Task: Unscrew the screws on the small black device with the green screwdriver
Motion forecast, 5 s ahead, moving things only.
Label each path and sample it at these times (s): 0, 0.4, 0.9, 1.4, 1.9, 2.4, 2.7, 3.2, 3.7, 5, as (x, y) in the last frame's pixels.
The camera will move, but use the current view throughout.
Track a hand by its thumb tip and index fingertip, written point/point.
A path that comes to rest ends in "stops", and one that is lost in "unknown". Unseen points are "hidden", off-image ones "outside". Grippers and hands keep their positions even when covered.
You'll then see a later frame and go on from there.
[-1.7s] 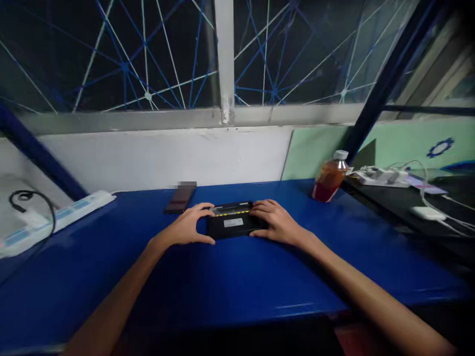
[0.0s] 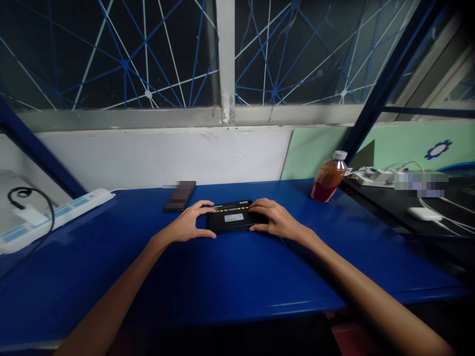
right hand: (251, 230)/(247, 213) (251, 229)/(248, 211) (250, 230)/(246, 212) (246, 233)/(243, 215) (245, 236)/(243, 216) (256, 236)/(245, 202) (249, 239)/(244, 211) stops

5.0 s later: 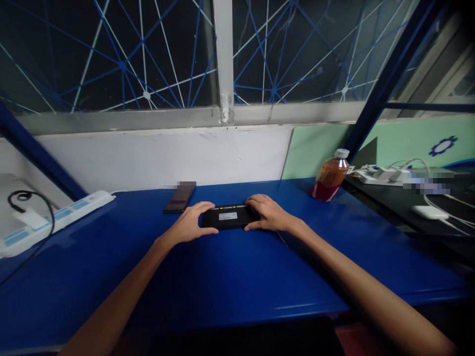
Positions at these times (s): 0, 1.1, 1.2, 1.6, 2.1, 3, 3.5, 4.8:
left hand: (216, 230)/(217, 207) (210, 230)/(211, 211) (210, 230)/(211, 211) (212, 229)/(209, 211) (212, 228)/(209, 210) (212, 229)/(213, 211) (211, 229)/(213, 212) (210, 230)/(208, 212)

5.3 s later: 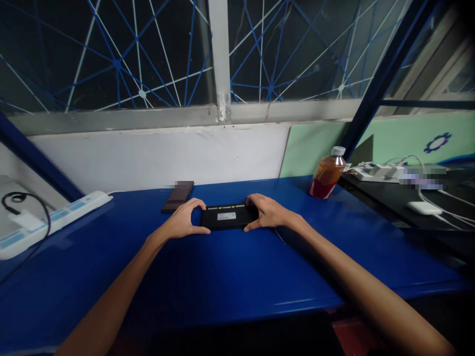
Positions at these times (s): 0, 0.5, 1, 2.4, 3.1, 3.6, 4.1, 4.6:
green and black screwdriver: (276, 231) (276, 231) (276, 231) (285, 187) (278, 189) (269, 193) stops
left hand: (208, 229)/(206, 212) (209, 229)/(206, 214) (207, 230)/(208, 211) (250, 235)/(248, 211) (248, 235)/(249, 212) (255, 225)/(252, 222) (251, 220)/(250, 222) (251, 222)/(247, 224)
right hand: (246, 231)/(248, 208) (246, 232)/(248, 210) (245, 233)/(244, 207) (285, 171)/(284, 178) (276, 177)/(279, 181) (274, 174)/(274, 181) (274, 175)/(274, 179) (271, 178)/(272, 177)

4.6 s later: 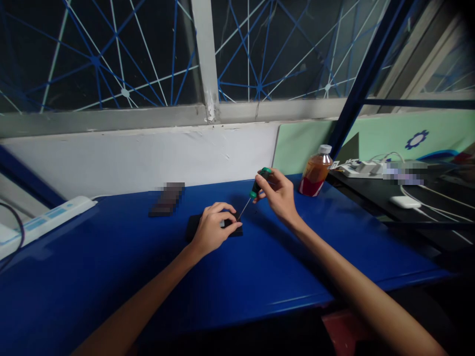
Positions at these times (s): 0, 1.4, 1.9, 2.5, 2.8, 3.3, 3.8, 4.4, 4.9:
small black device with white label: (216, 226) (216, 226) (216, 223) (221, 216) stops
green and black screwdriver: (254, 194) (259, 189) (263, 184) (262, 182) (263, 182) (265, 185) stops
left hand: (240, 223)/(236, 226) (240, 232)/(241, 205) (238, 233)/(238, 201) (234, 224)/(233, 195) (235, 225)/(234, 197) (234, 226)/(232, 204) (233, 226)/(230, 204) (234, 229)/(229, 205) (234, 229)/(226, 209)
right hand: (258, 178)/(259, 177) (266, 172)/(266, 171) (273, 168)/(274, 170) (275, 166)/(276, 170) (273, 168)/(279, 172) (276, 171)/(278, 166) (271, 173)/(277, 166) (276, 173)/(276, 166) (276, 172)/(277, 167)

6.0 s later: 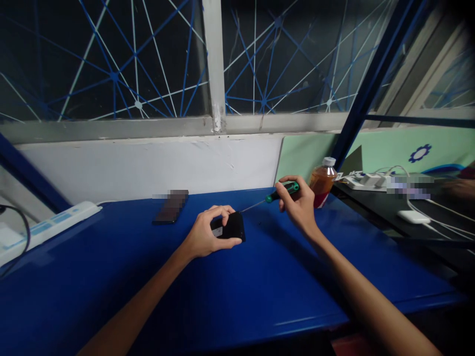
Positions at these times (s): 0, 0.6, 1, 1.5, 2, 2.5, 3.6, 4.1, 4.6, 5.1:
small black device with white label: (226, 228) (224, 228) (224, 227) (224, 228) (224, 229) (224, 227) (224, 228) (220, 240) stops
green and black screwdriver: (269, 199) (268, 198) (267, 198) (267, 198) (267, 198) (267, 198) (266, 197) (284, 200) (277, 202) (272, 206)
left hand: (238, 240)/(223, 228) (236, 239)/(222, 226) (237, 240)/(223, 225) (237, 240)/(223, 226) (237, 241)/(222, 227) (236, 239)/(221, 229) (237, 241)/(220, 231) (239, 254)/(235, 236) (241, 253)/(244, 230) (250, 247)/(248, 235)
right hand: (277, 186)/(281, 183) (278, 188)/(282, 180) (278, 188)/(283, 179) (280, 187)/(284, 178) (275, 187)/(281, 178) (277, 187)/(281, 174) (267, 192)/(278, 181) (279, 187)/(286, 177) (271, 194)/(275, 186) (269, 192)/(276, 181)

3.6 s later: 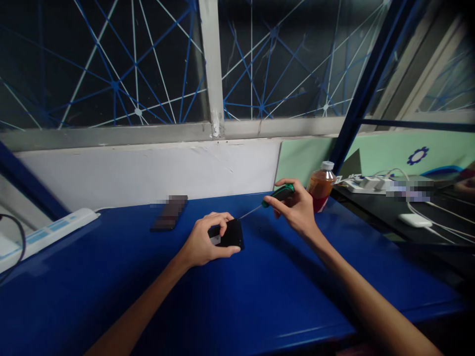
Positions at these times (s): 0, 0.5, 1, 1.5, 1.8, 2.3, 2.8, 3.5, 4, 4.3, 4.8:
small black device with white label: (223, 235) (219, 247) (219, 247) (216, 249) (216, 248) (215, 249) (215, 249) (216, 248) (222, 229) stops
green and black screwdriver: (266, 203) (284, 206) (277, 207) (272, 212) (267, 214) (267, 214) (266, 212) stops
left hand: (236, 249)/(220, 239) (240, 261)/(235, 243) (241, 261)/(244, 237) (250, 255)/(248, 242) (251, 251)/(250, 247) (249, 244)/(251, 246) (244, 237)/(246, 239) (243, 261)/(248, 228) (238, 238)/(235, 214) (238, 239)/(235, 216) (239, 239)/(236, 218)
right hand: (267, 198)/(278, 187) (279, 192)/(285, 182) (271, 199)/(274, 190) (269, 197)/(276, 186) (264, 200)/(271, 189) (266, 201)/(275, 187) (266, 200)/(278, 188) (266, 200)/(276, 188) (273, 195)/(286, 184) (270, 197)/(284, 185) (275, 197)/(283, 186)

